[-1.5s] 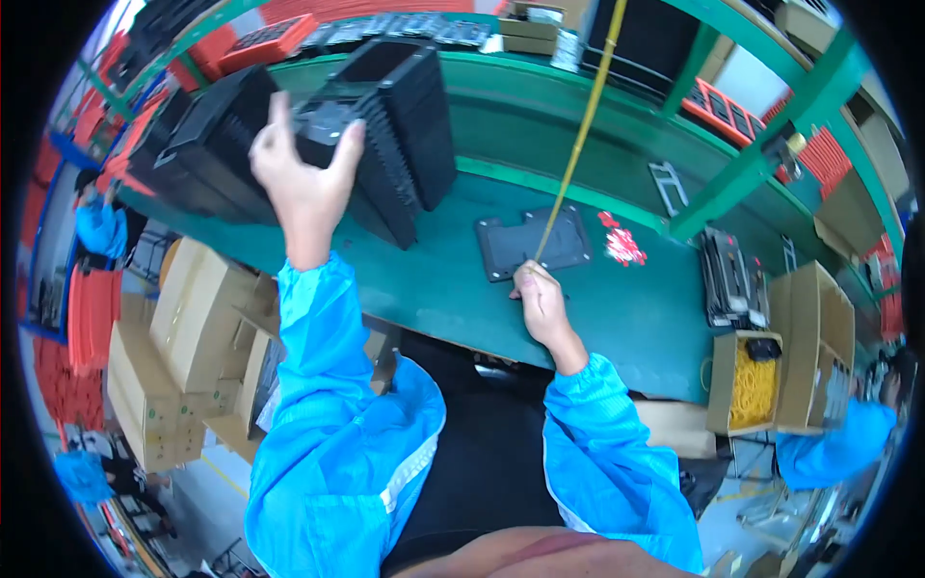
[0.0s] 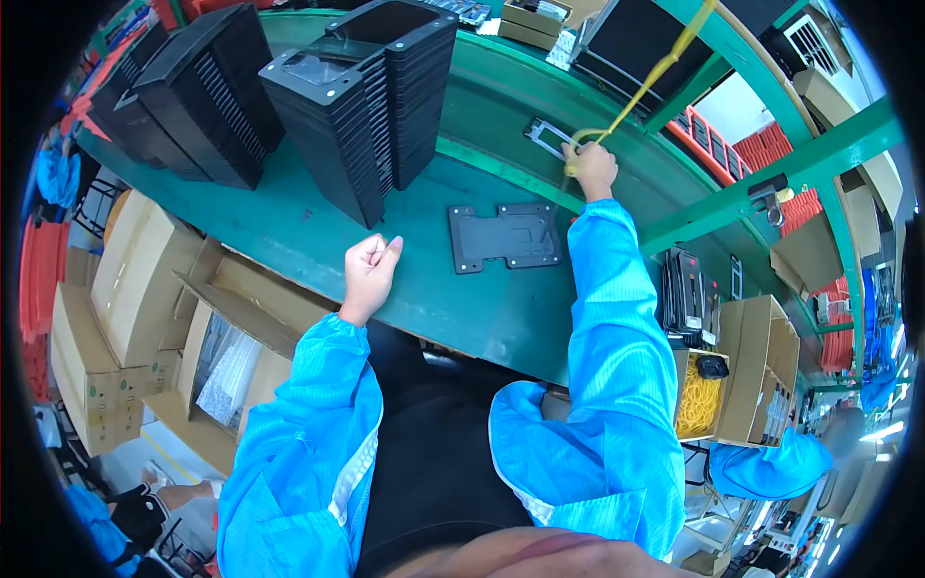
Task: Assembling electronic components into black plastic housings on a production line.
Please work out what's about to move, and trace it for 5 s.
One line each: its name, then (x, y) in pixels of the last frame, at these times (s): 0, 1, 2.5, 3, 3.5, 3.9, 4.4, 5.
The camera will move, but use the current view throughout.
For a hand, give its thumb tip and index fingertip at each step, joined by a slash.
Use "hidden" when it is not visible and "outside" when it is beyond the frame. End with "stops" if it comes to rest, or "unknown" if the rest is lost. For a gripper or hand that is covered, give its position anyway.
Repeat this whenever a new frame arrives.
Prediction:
silver metal phone frame: (554, 142) (503, 235) (522, 239) (522, 239) (522, 239) (522, 239) hidden hidden
black phone screen panel with silver back: hidden hidden (491, 329) (472, 269) (503, 233) (523, 221) (519, 229) (518, 230)
left hand: (398, 241)/(373, 265) (485, 274)/(476, 228) (485, 352)/(497, 299) (434, 259)/(484, 262) (489, 255)/(489, 211) (514, 242)/(521, 187) (504, 252)/(522, 196) (503, 255)/(515, 206)
right hand: (570, 151)/(584, 154) (515, 239)/(526, 237) (515, 320)/(517, 317) (567, 258)/(566, 250) (571, 213)/(558, 209) (565, 210)/(558, 204) (546, 230)/(552, 213) (542, 235)/(551, 214)

